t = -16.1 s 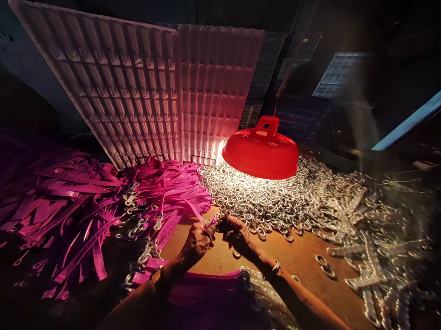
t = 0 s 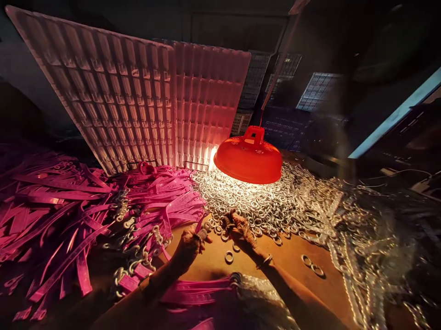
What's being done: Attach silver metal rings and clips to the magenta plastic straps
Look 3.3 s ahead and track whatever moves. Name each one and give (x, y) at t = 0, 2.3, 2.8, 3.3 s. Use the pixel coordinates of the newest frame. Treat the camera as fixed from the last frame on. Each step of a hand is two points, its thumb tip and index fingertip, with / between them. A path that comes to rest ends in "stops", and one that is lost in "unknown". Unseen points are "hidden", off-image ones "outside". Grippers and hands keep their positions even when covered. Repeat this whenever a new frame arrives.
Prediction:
magenta strap with metal clip: (198, 229) (197, 259) (194, 264) outside
left hand: (207, 232)/(205, 235) (211, 223)/(206, 231) (213, 228)/(209, 234) (233, 300)/(223, 324)

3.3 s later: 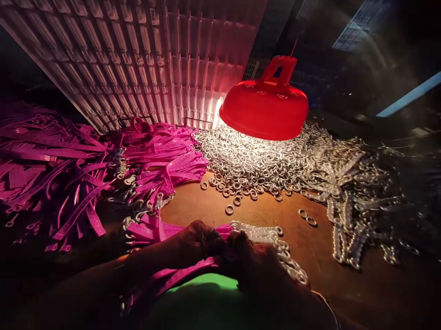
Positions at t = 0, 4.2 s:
left hand: (233, 246)/(222, 262) (194, 179)/(194, 184)
right hand: (228, 267)/(226, 252) (225, 157)/(221, 156)

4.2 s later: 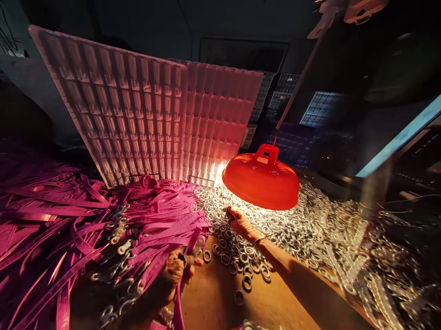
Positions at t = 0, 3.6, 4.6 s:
magenta strap with metal clip: (178, 298) (216, 313) outside
silver metal ring: (228, 213) (230, 255) hidden
left hand: (199, 252)/(197, 255) (235, 268)/(225, 274) outside
right hand: (229, 219)/(224, 217) (233, 249)/(235, 259) outside

